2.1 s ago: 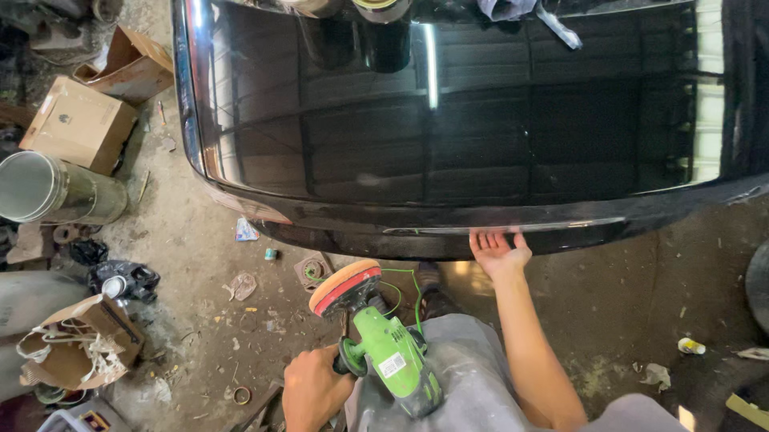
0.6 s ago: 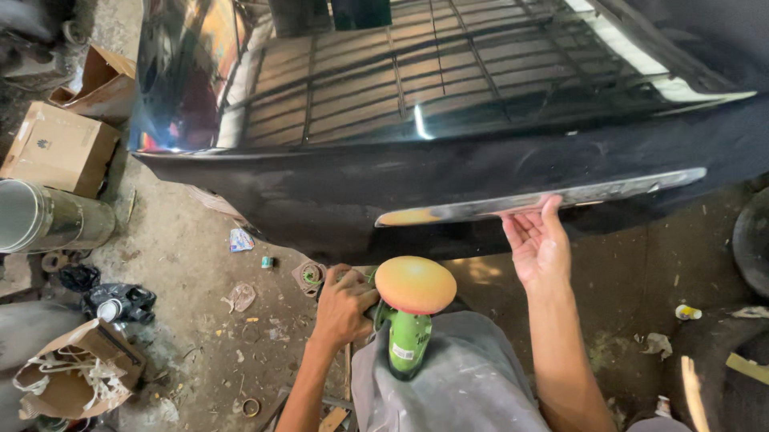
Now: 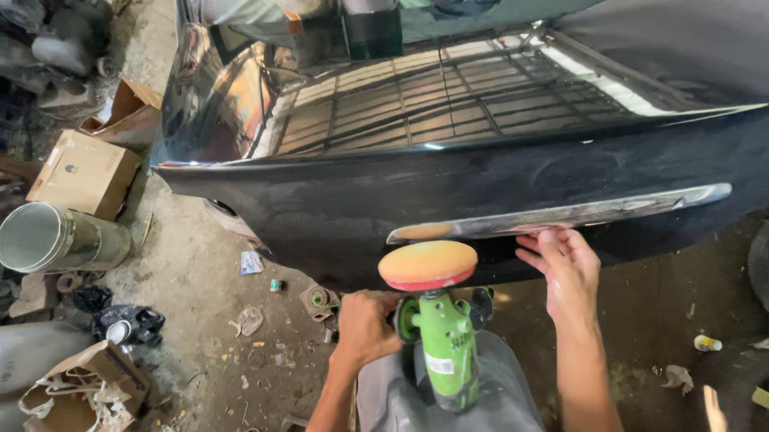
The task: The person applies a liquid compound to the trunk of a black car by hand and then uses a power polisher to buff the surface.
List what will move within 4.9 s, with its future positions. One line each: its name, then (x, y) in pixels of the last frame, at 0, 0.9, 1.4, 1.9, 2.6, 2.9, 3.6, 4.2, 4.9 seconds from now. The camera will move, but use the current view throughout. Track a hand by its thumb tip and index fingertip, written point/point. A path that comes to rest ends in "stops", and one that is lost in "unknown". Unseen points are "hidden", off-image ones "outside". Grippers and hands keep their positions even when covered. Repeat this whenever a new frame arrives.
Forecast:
green power polisher with orange pad: (441, 326) (446, 337) (414, 345) (449, 321) (416, 298) (418, 291) (361, 326) (335, 344) (335, 357)
black car trunk lid: (457, 150) (401, 127) stops
left hand: (412, 318)/(406, 303) (406, 335)/(407, 322) (395, 349)/(380, 340) (404, 361)/(394, 328) (338, 348)/(340, 340) (346, 347)/(348, 344) (317, 392)/(303, 370) (281, 398)/(266, 382) (267, 382)/(266, 368)
right hand: (547, 235)/(542, 233) (524, 302)/(520, 300) (476, 351)/(460, 303) (471, 365)/(459, 332) outside outside (365, 242)/(338, 183) (256, 239)/(226, 170) (335, 273)/(337, 221)

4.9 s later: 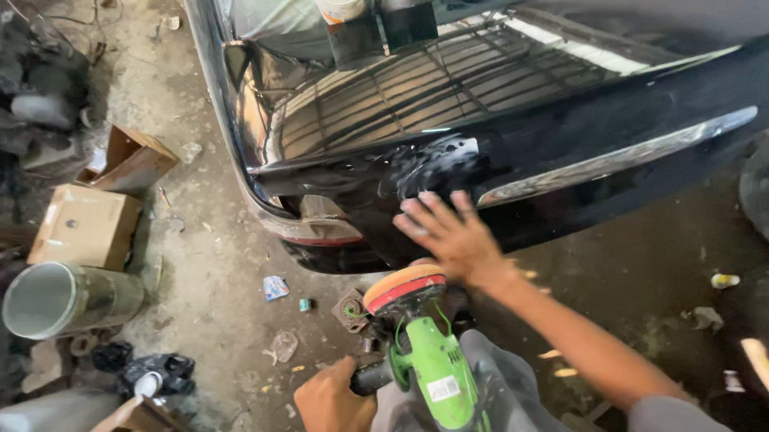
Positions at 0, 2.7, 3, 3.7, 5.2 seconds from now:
green power polisher with orange pad: (428, 344) (443, 335) (452, 340) (459, 341) (485, 302)
black car trunk lid: (487, 120) (450, 135) (455, 142) stops
left hand: (365, 382)/(362, 368) (399, 344)/(403, 353) (406, 362)/(411, 364) (409, 367)/(412, 360) (439, 318)/(429, 310)
right hand: (415, 259)/(411, 207) (514, 196)/(520, 177) (520, 197)/(527, 179) (520, 196)/(526, 180) (514, 246)/(520, 252)

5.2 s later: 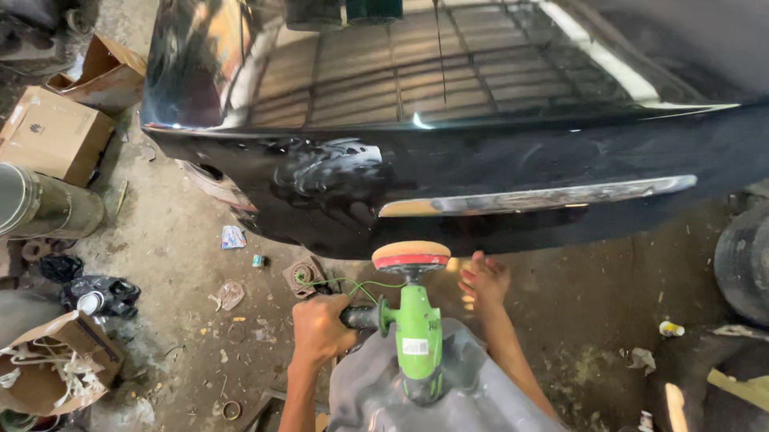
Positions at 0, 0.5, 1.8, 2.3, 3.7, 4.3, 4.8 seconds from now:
green power polisher with orange pad: (415, 318) (408, 322) (401, 317) (392, 307) (309, 278) stops
black car trunk lid: (439, 118) (442, 125) (451, 124) (420, 141) stops
left hand: (355, 325)/(346, 314) (343, 329)/(337, 318) (346, 346)/(335, 337) (338, 344)/(332, 334) (250, 301)/(248, 287) (254, 302)/(251, 289) (251, 294)/(249, 282)
right hand: (477, 255)/(485, 262) (445, 245)/(502, 244) (442, 228)/(492, 231) (450, 345)/(436, 292) (294, 309)/(300, 294) (299, 312)/(307, 302) (300, 313)/(313, 299)

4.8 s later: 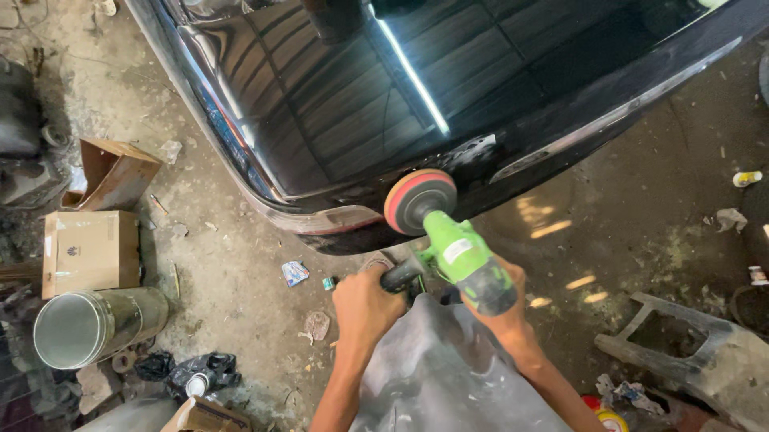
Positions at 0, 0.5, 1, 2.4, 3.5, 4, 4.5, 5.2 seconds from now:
green power polisher with orange pad: (449, 240) (426, 245) (478, 227) (387, 254) (360, 248) (367, 251) (394, 243) (410, 236)
left hand: (400, 285)/(390, 277) (386, 296)/(374, 288) (439, 272)/(409, 267) (363, 294)/(327, 300) (343, 291)/(305, 297) (348, 295)/(308, 305) (368, 287)/(328, 292) (386, 283)/(340, 288)
right hand: (457, 279)/(464, 261) (442, 280)/(448, 256) (467, 261)/(470, 247) (399, 292)/(402, 276) (376, 287)/(380, 267) (381, 288)/(387, 272) (403, 286)/(408, 273) (420, 280)/(426, 269)

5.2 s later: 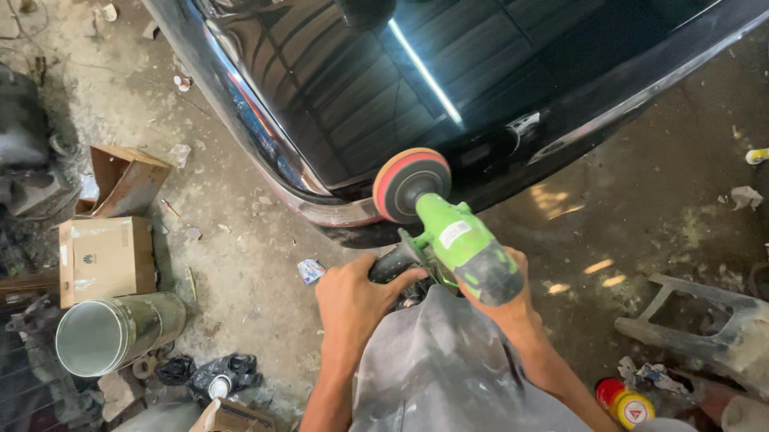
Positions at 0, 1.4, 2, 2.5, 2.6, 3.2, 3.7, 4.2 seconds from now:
green power polisher with orange pad: (446, 224) (388, 247) (399, 245) (454, 232) (461, 230) (384, 249) (446, 234) (496, 213)
left hand: (426, 271)/(379, 278) (381, 290)/(350, 290) (390, 288)/(357, 293) (435, 275)/(394, 276) (438, 274)/(394, 279) (381, 295)/(347, 301) (432, 281)/(388, 289) (484, 258)/(436, 256)
right hand: (456, 269)/(462, 257) (409, 280)/(416, 261) (414, 282)/(422, 257) (464, 272)/(470, 258) (467, 271)/(472, 259) (408, 280)/(418, 262) (461, 270)/(469, 252) (505, 256)/(512, 242)

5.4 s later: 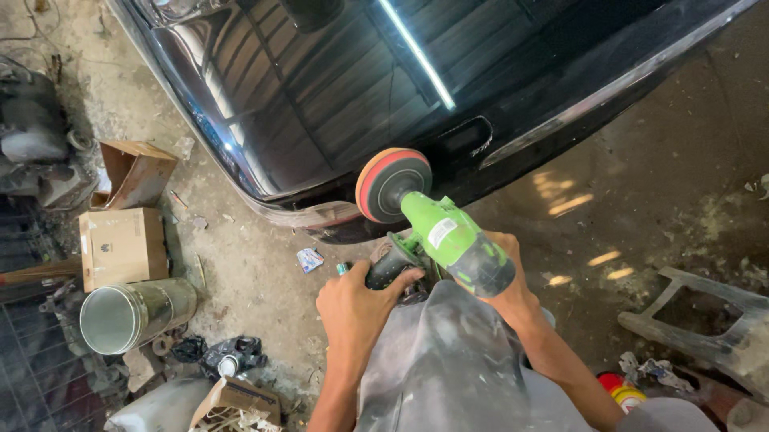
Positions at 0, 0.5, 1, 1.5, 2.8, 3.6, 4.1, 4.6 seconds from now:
green power polisher with orange pad: (433, 222) (488, 200) (458, 213) (460, 209) (395, 221) (480, 181) (386, 216) (389, 237)
left hand: (421, 270)/(374, 283) (470, 249)/(431, 231) (450, 260)/(410, 260) (439, 260)/(400, 246) (369, 270)/(342, 258) (442, 231)/(406, 220) (351, 265)/(329, 252) (362, 282)/(337, 269)
right hand: (452, 267)/(458, 251) (489, 235)/(500, 217) (480, 251)/(488, 233) (467, 249)/(475, 234) (413, 266)/(418, 239) (474, 222)/(487, 198) (405, 260)/(410, 246) (408, 273)/(410, 255)

